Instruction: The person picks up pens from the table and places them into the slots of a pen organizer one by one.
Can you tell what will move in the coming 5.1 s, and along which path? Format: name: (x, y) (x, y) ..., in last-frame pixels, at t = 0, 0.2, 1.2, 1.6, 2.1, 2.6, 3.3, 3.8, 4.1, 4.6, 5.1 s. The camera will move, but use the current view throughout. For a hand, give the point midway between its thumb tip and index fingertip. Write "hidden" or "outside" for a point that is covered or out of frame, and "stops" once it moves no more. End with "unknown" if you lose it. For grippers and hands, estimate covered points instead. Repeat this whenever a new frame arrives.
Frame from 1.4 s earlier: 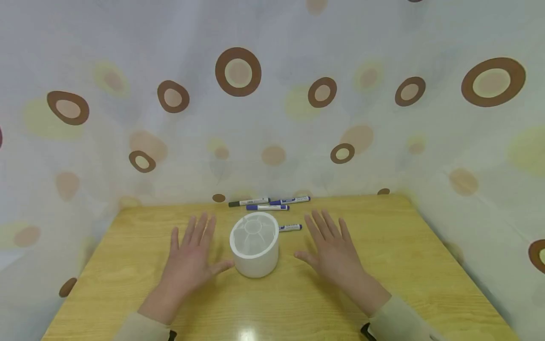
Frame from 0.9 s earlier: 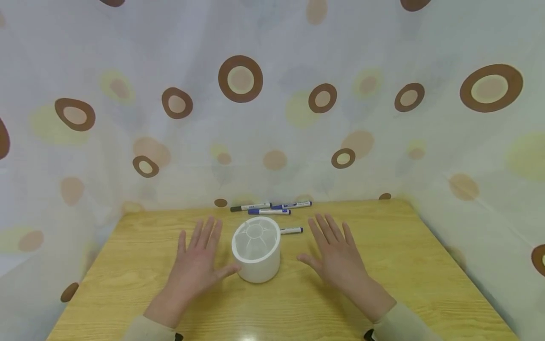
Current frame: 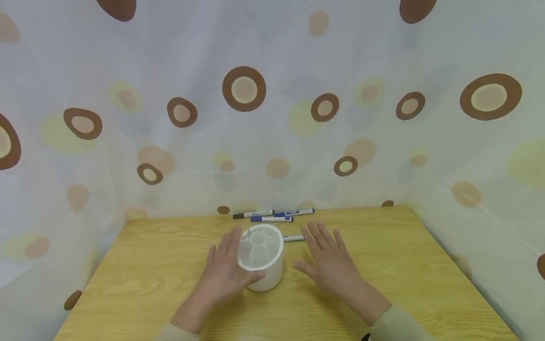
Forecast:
blue-capped white marker: (291, 239) (291, 239) (291, 239) (291, 239) (291, 239) (291, 239) (291, 239) (289, 240) (290, 237) (292, 232) (291, 225)
right hand: (304, 241) (298, 246) (284, 258) (288, 249) (300, 236) (302, 231) (304, 233) (306, 237) (307, 234) (310, 227) (311, 219)

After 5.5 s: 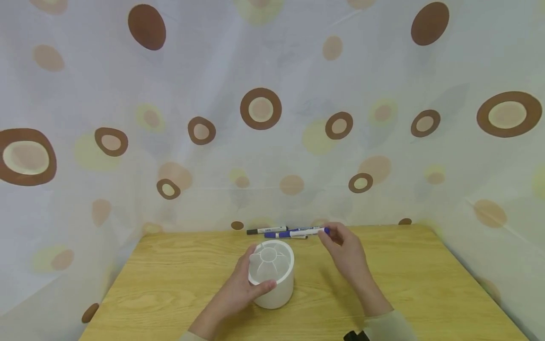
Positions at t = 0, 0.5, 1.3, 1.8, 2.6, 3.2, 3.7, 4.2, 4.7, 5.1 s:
blue-capped white marker: (303, 232) (296, 229) (287, 237) (281, 237) (276, 241) stops
right hand: (325, 228) (319, 224) (305, 227) (296, 225) (286, 222) (302, 221) (308, 225) (309, 229) stops

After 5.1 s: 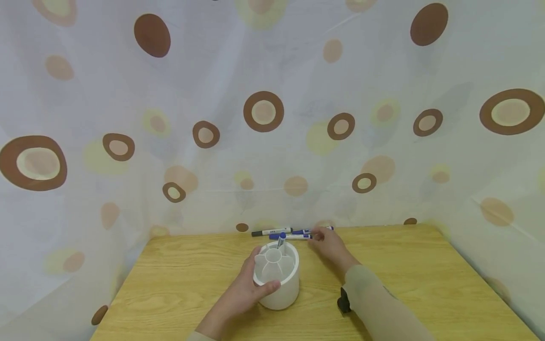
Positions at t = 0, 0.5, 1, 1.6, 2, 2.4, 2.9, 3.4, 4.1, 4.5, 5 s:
blue-capped white marker: (291, 237) (291, 237) (291, 239) (293, 240) (298, 239) (305, 241) (310, 235) (317, 227) (311, 231) (306, 236) (302, 241)
right hand: (315, 234) (314, 236) (313, 240) (315, 239) (319, 236) (324, 232) (332, 223) (339, 215) (334, 216) (326, 220) (316, 225)

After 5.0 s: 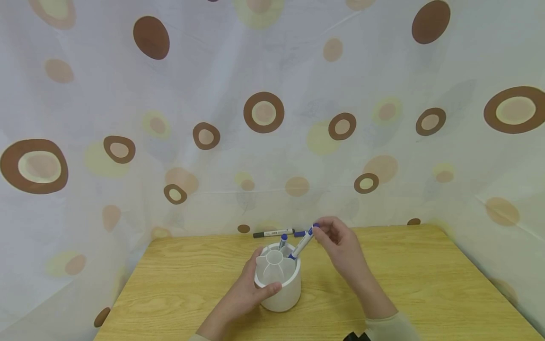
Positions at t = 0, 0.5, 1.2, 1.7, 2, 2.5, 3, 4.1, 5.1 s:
blue-capped white marker: (303, 242) (299, 246) (294, 255) stops
right hand: (317, 226) (310, 230) (311, 228) (314, 222) (310, 220) (305, 220) (301, 224) (295, 229) (299, 236)

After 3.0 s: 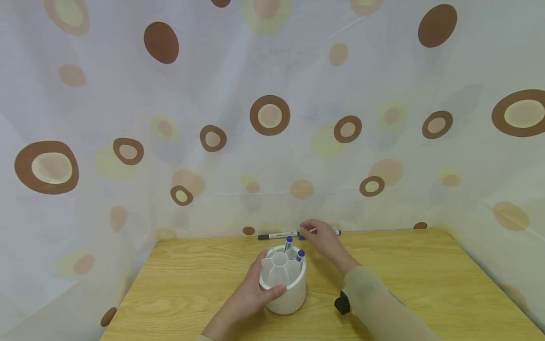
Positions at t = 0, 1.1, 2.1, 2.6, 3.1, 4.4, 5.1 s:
black-capped white marker: (278, 235) (279, 235) (282, 238) (281, 239) (282, 239) (306, 235) (319, 231)
right hand: (306, 226) (299, 231) (303, 239) (304, 242) (303, 240) (328, 228) (342, 223)

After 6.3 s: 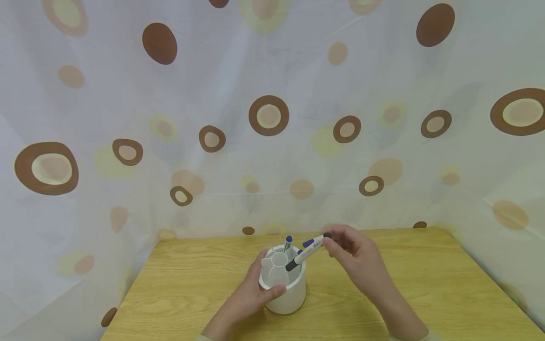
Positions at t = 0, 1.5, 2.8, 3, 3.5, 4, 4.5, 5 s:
black-capped white marker: (307, 252) (293, 263) stops
right hand: (327, 235) (319, 238) (334, 227) (333, 227) (333, 228) (337, 233) (344, 242) (343, 239)

